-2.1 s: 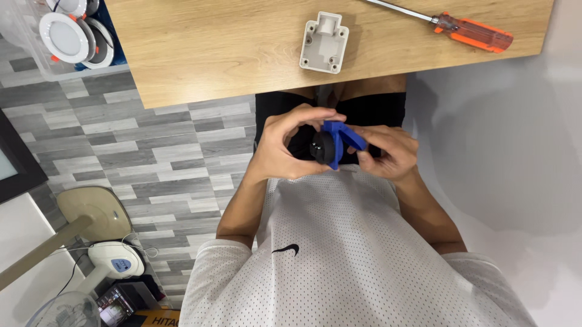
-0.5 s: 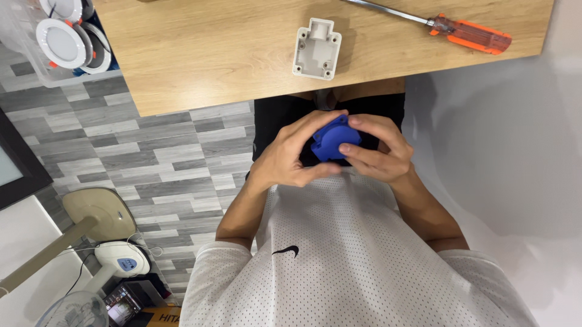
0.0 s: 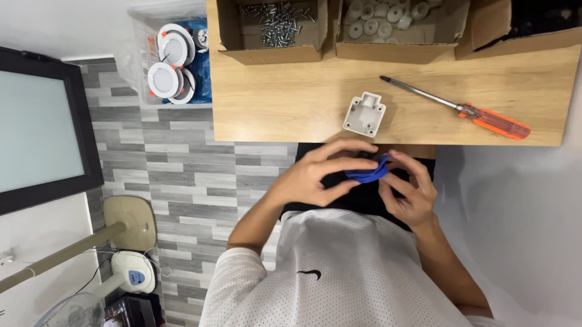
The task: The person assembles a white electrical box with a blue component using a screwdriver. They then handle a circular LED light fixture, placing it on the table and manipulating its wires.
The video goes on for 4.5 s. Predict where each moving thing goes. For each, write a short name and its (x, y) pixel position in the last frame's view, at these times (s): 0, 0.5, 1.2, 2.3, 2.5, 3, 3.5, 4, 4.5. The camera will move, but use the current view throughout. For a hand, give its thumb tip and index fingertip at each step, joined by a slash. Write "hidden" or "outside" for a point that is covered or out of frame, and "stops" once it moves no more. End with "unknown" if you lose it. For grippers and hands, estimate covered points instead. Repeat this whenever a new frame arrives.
white plastic electrical box: (364, 115) (364, 115) (362, 119) (366, 181) (367, 181) (371, 181) stops
right hand: (382, 176)/(380, 174) (383, 174)/(386, 165) (385, 172)/(389, 158) (383, 193)/(387, 152) (373, 199)/(384, 152) (360, 196)/(376, 152) (359, 199)/(376, 152) (355, 194)/(371, 152) (356, 193)/(370, 152)

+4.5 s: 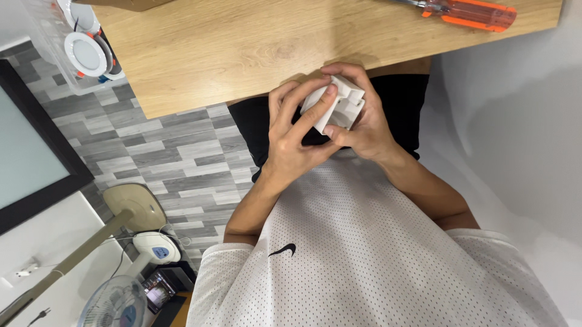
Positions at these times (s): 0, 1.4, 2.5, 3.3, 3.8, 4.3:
white plastic electrical box: (335, 104) (338, 112) (324, 121) (339, 129) stops
left hand: (341, 119)/(335, 86) (344, 126)/(332, 87) (336, 146)/(307, 96) (341, 142)/(341, 116) (343, 140)/(346, 115) (341, 137)/(345, 115)
right hand: (321, 127)/(328, 69) (340, 124)/(330, 75) (332, 146)/(351, 99) (349, 127)/(328, 100) (347, 129)/(327, 112) (346, 128)/(327, 111)

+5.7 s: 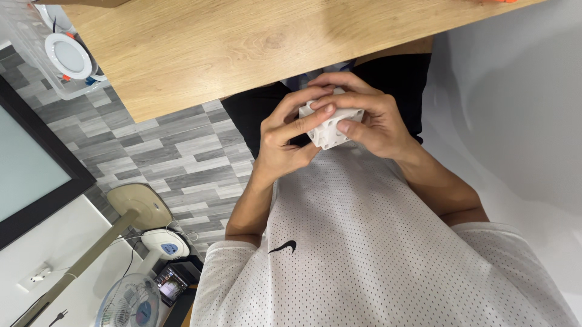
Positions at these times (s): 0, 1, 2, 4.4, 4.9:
round white LED light cover: (67, 55) (67, 55) (67, 55) (86, 48) (61, 45)
left hand: (336, 129)/(335, 106) (334, 132)/(332, 105) (321, 136)/(319, 104) (95, 52)/(80, 55) (84, 59)/(31, 40)
right hand: (336, 124)/(316, 105) (338, 121)/(316, 102) (342, 122)/(343, 93) (247, 29)/(246, 34) (229, 33)/(231, 40)

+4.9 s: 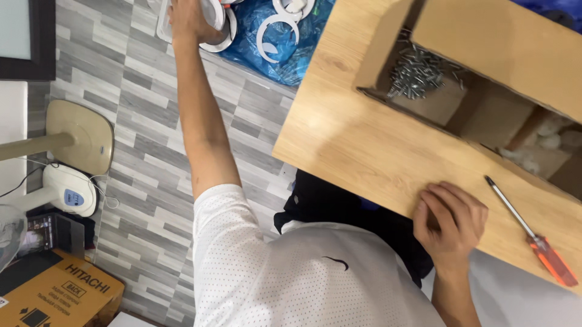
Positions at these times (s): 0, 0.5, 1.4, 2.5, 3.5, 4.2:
orange-handled screwdriver: (533, 236) (533, 236) (533, 236) (533, 236) (533, 236) (513, 243)
round white LED light cover: (209, 12) (262, 146) (473, 266) (430, 201) (408, 187) (408, 187)
gray LED light body with orange clips: hidden (276, 147) (489, 273) (509, 263) (473, 254) (456, 243)
left hand: (221, 39)/outside (270, 182)/(263, 101) (447, 317)/(491, 230) (407, 198)/(456, 179) (455, 306)/(477, 241) (460, 264)/(467, 225)
right hand: (425, 194)/(420, 196) (425, 240)/(430, 230) (490, 297)/(496, 251) (524, 277)/(519, 243) (516, 253)/(493, 236) (523, 263)/(545, 266)

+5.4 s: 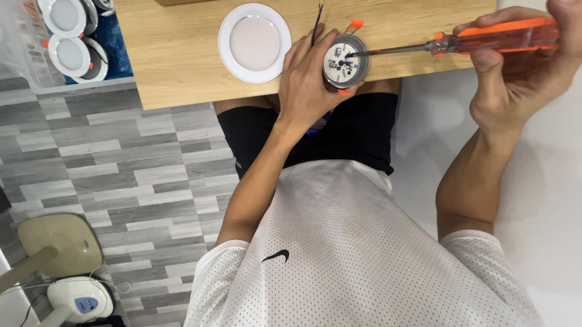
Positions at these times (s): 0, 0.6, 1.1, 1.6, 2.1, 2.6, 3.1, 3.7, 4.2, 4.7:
orange-handled screwdriver: (433, 46) (410, 29) outside hidden hidden hidden hidden hidden hidden hidden
gray LED light body with orange clips: (346, 62) (347, 67) outside hidden hidden hidden hidden hidden hidden hidden
left hand: (360, 79)/(334, 34) (354, 90)/(338, 35) outside unknown
right hand: (486, 45)/outside (431, 23)/outside outside unknown

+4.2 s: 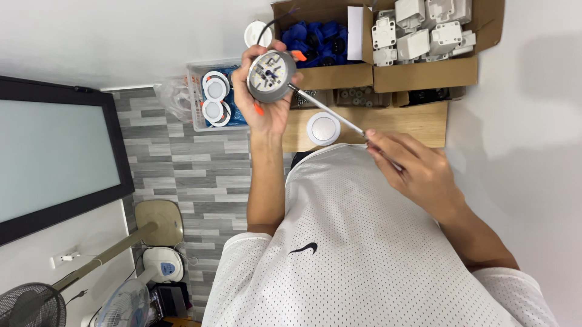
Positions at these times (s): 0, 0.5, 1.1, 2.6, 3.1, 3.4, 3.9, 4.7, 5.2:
orange-handled screwdriver: (364, 134) (356, 130) (354, 127) (365, 121) (372, 123) (372, 127) (399, 120) (408, 102) (410, 97)
gray LED light body with orange clips: (271, 75) (288, 79) (298, 78) (317, 97) (324, 98) (330, 98) (344, 99) (364, 128) (366, 113)
left hand: (249, 61)/(264, 55) (267, 64)/(285, 59) (286, 64)/(305, 60) (309, 85)/(318, 83) (316, 85)/(326, 83) (322, 86)/(333, 84) (324, 86)/(349, 81) (355, 145)/(372, 100) (349, 120)/(350, 101)
right hand: (371, 147)/(370, 134) (367, 141)/(362, 130) (372, 133)/(360, 130) (370, 134)/(366, 121) (378, 135)/(375, 121) (379, 140)/(375, 126) (396, 131)/(398, 124) (385, 115)/(394, 121) (385, 107)/(396, 112)

